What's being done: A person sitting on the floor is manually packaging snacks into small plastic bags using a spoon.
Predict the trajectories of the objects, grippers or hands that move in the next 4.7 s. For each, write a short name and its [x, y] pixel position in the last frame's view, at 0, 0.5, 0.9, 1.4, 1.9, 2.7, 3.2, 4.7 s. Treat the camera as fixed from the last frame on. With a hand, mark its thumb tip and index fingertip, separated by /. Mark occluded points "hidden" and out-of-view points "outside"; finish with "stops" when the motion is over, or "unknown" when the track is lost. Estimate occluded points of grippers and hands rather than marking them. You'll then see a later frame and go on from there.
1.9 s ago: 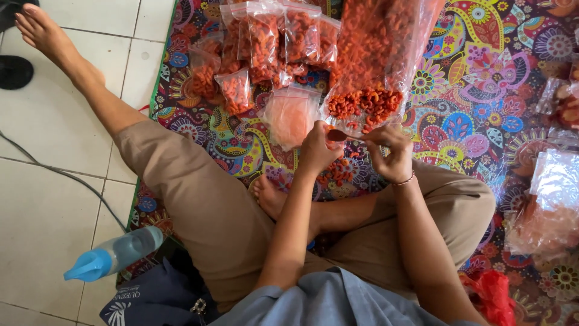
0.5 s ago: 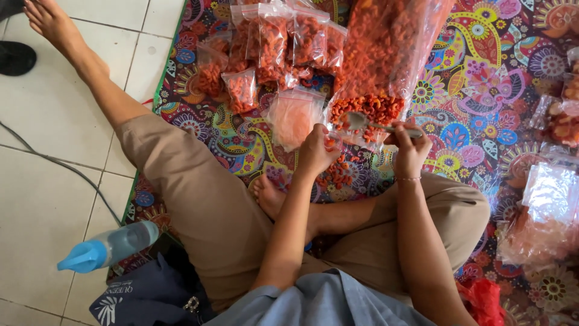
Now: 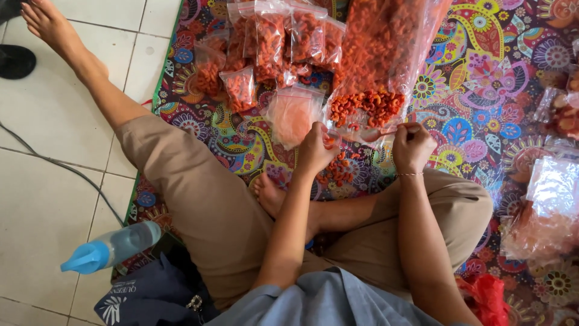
metal spoon: [385, 133] [378, 130] [372, 122] [387, 119] [374, 121] [356, 132] [375, 129] [380, 124]
right hand: [404, 128]/[401, 129] [378, 122]/[377, 123] [398, 120]/[394, 121] [408, 119]/[402, 121] [394, 119]/[391, 120] [373, 130]/[370, 132] [386, 126]/[381, 127] [390, 121]/[388, 120]

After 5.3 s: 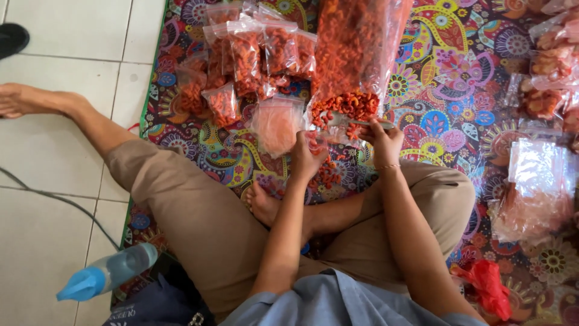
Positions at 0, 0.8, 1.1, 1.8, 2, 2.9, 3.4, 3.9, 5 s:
metal spoon: [356, 122] [360, 128] [351, 128] [347, 131] [345, 128] [354, 118] [357, 121] [357, 124] [351, 129]
right hand: [376, 119]/[376, 119] [374, 123]/[372, 125] [361, 122]/[360, 122] [368, 125]/[367, 124] [366, 124]/[363, 125] [369, 118]/[367, 117] [376, 118]/[375, 118] [377, 119]/[373, 119] [373, 121]/[370, 122]

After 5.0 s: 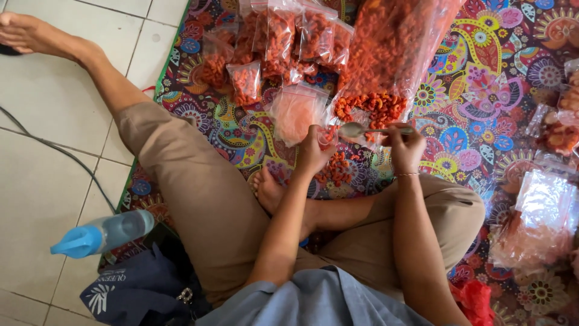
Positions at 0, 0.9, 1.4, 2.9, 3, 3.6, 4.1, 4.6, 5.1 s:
metal spoon: [369, 130] [366, 121] [373, 128] [348, 111] [348, 111] [361, 130] [362, 134] [348, 155] [356, 144]
small clear zip bag: [327, 137] [328, 134] [338, 131] [330, 137] [334, 133] [331, 144] stops
left hand: [336, 147]/[324, 133] [335, 143]/[327, 127] [346, 138]/[338, 125] [337, 146]/[332, 131] [341, 136]/[334, 125] [340, 148]/[334, 135] [338, 154]/[331, 137] [341, 154]/[335, 136] [337, 154]/[330, 137]
right hand: [393, 126]/[389, 127] [389, 123]/[388, 124] [390, 141]/[387, 136] [372, 83]/[383, 66] [375, 96]/[386, 71] [362, 149]/[361, 139] [367, 151]/[367, 142] [355, 188]/[353, 164] [359, 159]/[363, 150]

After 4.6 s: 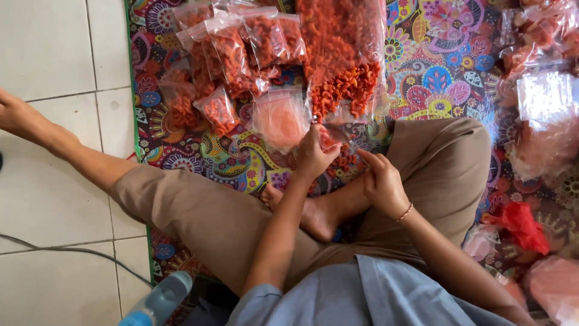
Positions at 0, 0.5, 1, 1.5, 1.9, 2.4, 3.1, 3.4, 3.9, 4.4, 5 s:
metal spoon: [351, 147] [349, 129] [347, 126] [349, 128] [349, 146] [353, 127] [349, 135] [348, 147] [357, 133] [344, 133] [352, 148]
right hand: [369, 174]/[357, 152] [357, 142]/[356, 131] [354, 140]/[353, 128] [360, 139]/[356, 129] [367, 169]/[354, 149] [362, 139]/[360, 129] [363, 149]/[357, 136] [365, 173]/[354, 152] [366, 146]/[362, 134] [354, 143]/[348, 130] [368, 172]/[358, 152]

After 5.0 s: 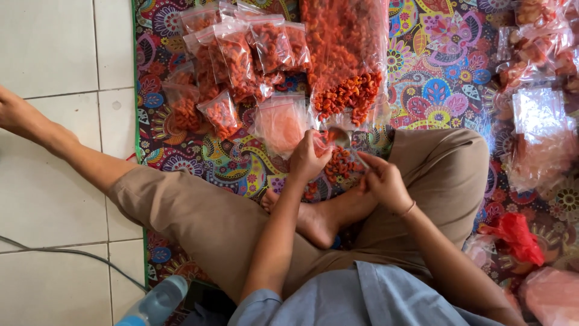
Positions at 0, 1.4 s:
metal spoon: [352, 150] [358, 127]
small clear zip bag: [321, 144] [344, 138]
left hand: [334, 150]/[321, 135] [352, 144]/[342, 136]
right hand: [367, 174]/[357, 154] [354, 125]/[354, 127]

